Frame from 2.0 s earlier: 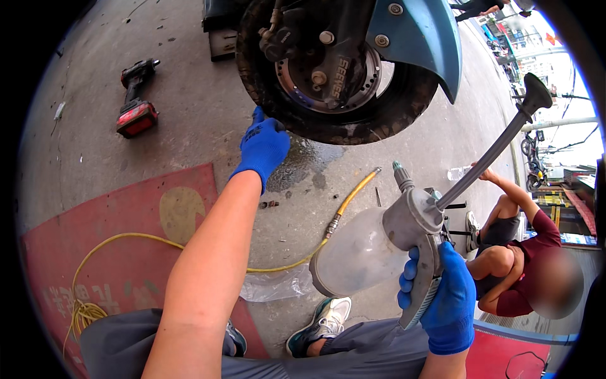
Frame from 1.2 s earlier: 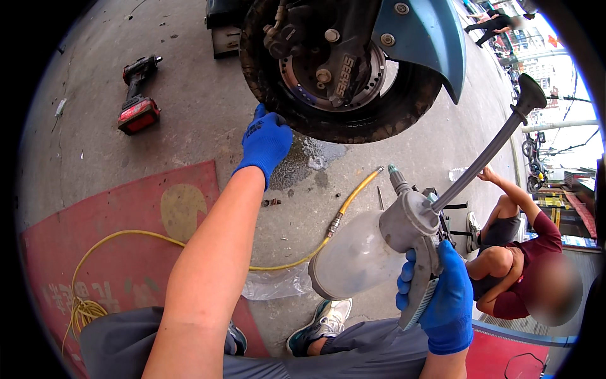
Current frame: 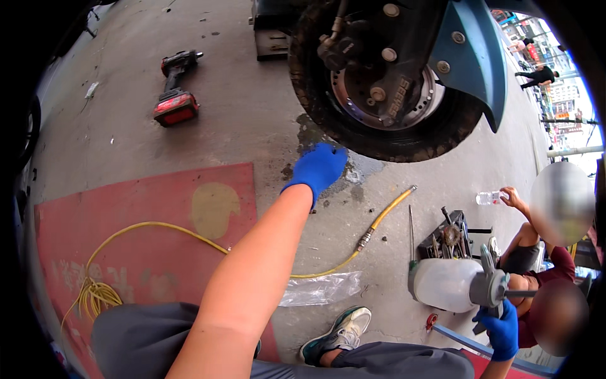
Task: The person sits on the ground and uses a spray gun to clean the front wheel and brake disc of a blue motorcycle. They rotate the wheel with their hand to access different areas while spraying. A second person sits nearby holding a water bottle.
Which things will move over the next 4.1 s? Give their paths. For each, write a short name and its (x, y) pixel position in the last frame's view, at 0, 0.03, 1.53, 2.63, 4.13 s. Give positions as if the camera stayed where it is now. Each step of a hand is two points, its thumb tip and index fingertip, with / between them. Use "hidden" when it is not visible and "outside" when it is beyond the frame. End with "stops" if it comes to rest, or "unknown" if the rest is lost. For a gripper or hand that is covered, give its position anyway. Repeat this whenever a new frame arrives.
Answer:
left hand: (340, 150)/(329, 161) (337, 151)/(326, 162) (349, 179)/(345, 190) (356, 185)/(350, 191) (381, 202)/(376, 215)
right hand: (483, 321)/(483, 307) (478, 326)/(479, 313) (524, 271)/(520, 268) (527, 260)/(520, 261) (502, 233)/(496, 228)

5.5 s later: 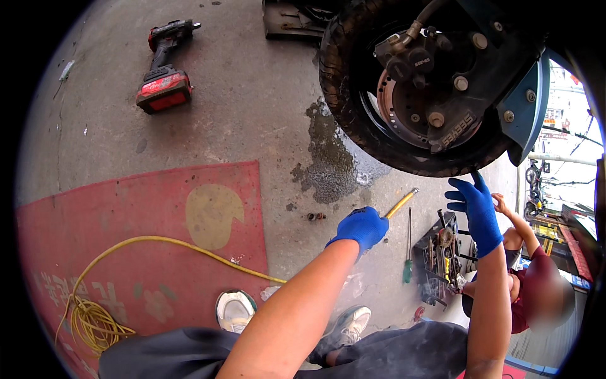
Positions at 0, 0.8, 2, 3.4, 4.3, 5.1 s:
translucent grey pump spray bottle: hidden hidden hidden (451, 339) (439, 304) (469, 293)
left hand: (383, 221)/(373, 228) (385, 215)/(372, 224) (377, 299)/(362, 294) (387, 365)/(389, 341) outside outside
right hand: (462, 181)/(466, 167) (471, 176)/(488, 155) (466, 161)/(468, 146) (496, 370)/(485, 371) (480, 318)/(465, 315) (523, 309)/(499, 305)

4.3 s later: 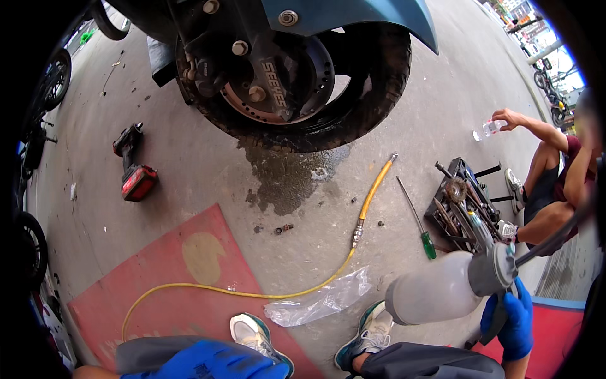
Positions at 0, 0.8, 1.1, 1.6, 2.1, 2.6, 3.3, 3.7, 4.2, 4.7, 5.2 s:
translucent grey pump spray bottle: (454, 282) (434, 271) (430, 272) (423, 279) (419, 287) (411, 287) (388, 307) (389, 308) (391, 306) (398, 301) (401, 293)
right hand: (516, 287)/(497, 287) (558, 272)/(505, 278) (554, 275)/(499, 277) (526, 278)/(486, 283) (499, 295)/(462, 298) (496, 297)/(459, 302) (474, 311)/(441, 313) (470, 330)/(437, 324) (475, 325)/(438, 319) (482, 316)/(444, 314) unknown

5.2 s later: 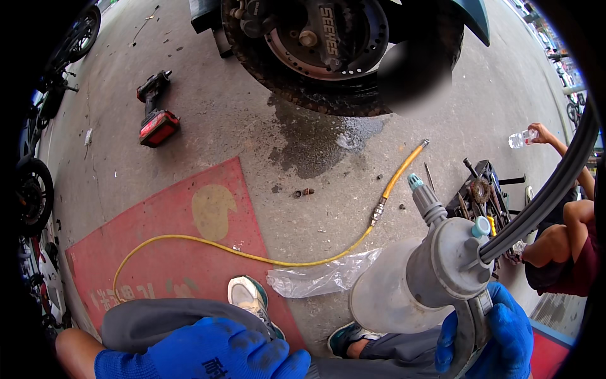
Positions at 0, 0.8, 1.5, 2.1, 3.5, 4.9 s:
translucent grey pump spray bottle: (426, 270) (433, 256) (447, 250) (447, 250) (441, 254) (499, 265)
left hand: outside/(290, 374) outside/(292, 375) outside/(297, 374) outside outside/(288, 378) outside

